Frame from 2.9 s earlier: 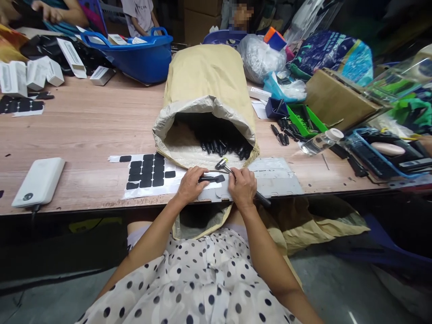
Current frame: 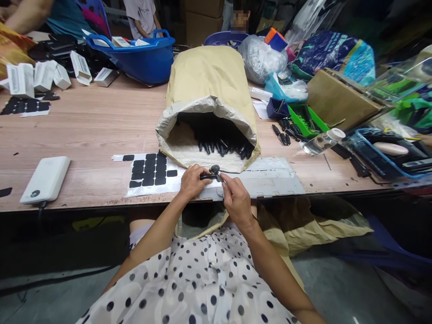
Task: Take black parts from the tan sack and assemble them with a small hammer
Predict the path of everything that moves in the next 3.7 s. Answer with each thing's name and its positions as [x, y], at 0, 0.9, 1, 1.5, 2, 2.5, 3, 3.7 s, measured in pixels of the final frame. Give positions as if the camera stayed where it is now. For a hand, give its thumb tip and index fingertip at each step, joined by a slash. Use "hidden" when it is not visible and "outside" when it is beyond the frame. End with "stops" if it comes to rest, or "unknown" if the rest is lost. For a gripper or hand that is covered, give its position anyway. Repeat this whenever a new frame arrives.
small metal hammer: [226, 185] [237, 173] [237, 174] [236, 173] [236, 173] [235, 172] [237, 172] [232, 182]
left hand: [208, 180]/[208, 175] [208, 179]/[209, 177] [210, 181]/[211, 181] [196, 216]/[197, 218] [204, 154]/[210, 149] [197, 147]/[195, 146] [204, 176]/[205, 176] [208, 179]/[209, 177]
right hand: [224, 183]/[216, 174] [233, 170]/[230, 166] [233, 170]/[230, 166] [232, 170]/[230, 166] [231, 170]/[229, 166] [231, 170]/[229, 165] [232, 170]/[229, 166] [231, 179]/[224, 171]

